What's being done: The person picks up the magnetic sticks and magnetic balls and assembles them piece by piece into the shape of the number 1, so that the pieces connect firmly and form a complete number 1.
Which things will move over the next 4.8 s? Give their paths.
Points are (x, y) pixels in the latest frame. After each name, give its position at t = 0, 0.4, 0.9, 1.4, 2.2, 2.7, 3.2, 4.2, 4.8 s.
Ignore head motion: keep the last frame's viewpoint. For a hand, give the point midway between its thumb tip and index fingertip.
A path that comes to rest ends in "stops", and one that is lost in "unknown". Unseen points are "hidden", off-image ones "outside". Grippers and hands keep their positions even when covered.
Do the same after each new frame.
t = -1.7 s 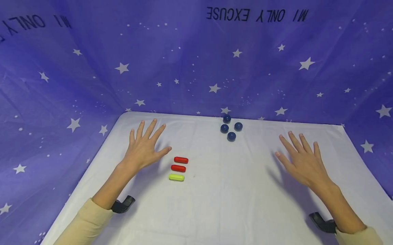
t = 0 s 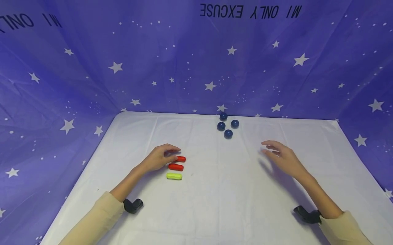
red magnetic stick: (179, 159) (179, 159) (179, 158) (179, 159) (179, 159) (179, 158) (188, 153) (208, 150) (216, 146)
left hand: (177, 156) (178, 159) (178, 159) (178, 159) (178, 160) (179, 159) (187, 156) (208, 152) (216, 148)
right hand: (262, 147) (255, 147) (242, 140) (231, 134) stops

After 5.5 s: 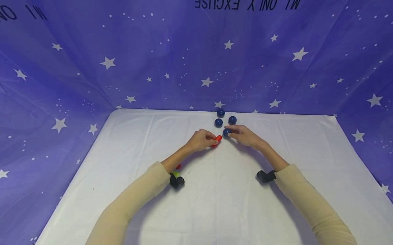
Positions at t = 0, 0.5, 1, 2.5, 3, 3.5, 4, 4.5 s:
red magnetic stick: (217, 141) (218, 140) (218, 142) (236, 139) (241, 140) stops
blue magnetic ball: (227, 133) (226, 133) (225, 134) (239, 130) stops
left hand: (217, 142) (218, 142) (218, 142) (218, 138) (219, 135) (215, 124) (217, 121) (218, 122)
right hand: (226, 131) (225, 132) (225, 132) (239, 129) (241, 129) stops

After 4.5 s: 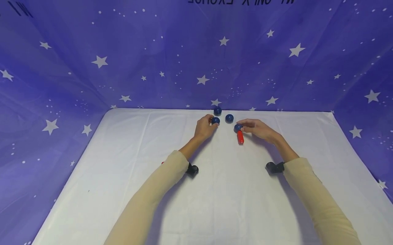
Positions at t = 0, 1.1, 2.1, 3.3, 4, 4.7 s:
blue magnetic ball: (216, 121) (235, 138) (243, 145) stops
left hand: (215, 120) (235, 139) (242, 147) stops
right hand: (239, 127) (240, 126) (240, 126) (241, 124) (247, 140) (246, 144)

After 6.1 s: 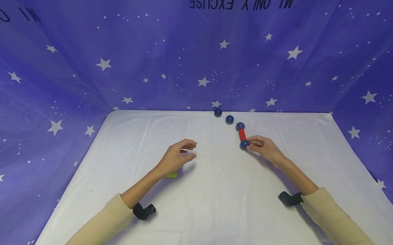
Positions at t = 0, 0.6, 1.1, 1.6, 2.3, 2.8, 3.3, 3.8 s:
red magnetic stick: (171, 165) (171, 165) (171, 165) (171, 164) (187, 156) (206, 154) (220, 156) (233, 155)
left hand: (196, 151) (172, 159) (170, 164) (170, 166) (187, 158) (205, 157) (221, 157) (233, 156)

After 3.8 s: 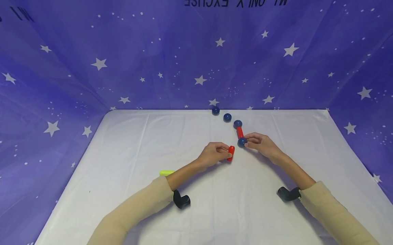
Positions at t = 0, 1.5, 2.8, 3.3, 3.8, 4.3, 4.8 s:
red magnetic stick: (231, 153) (244, 152) stops
left hand: (231, 154) (244, 152) (245, 153) (245, 153) (245, 153) (242, 150) (231, 132)

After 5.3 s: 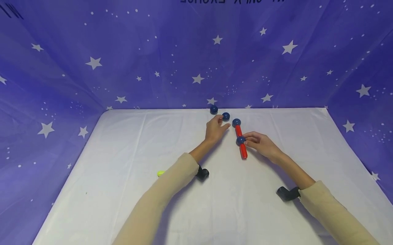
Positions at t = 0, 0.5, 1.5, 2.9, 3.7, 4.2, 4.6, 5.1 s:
blue magnetic ball: (226, 116) (225, 116) (227, 118) (240, 142) (243, 155) (246, 163) stops
left hand: (226, 120) (226, 117) (227, 116) (239, 144) (243, 157) (245, 164) stops

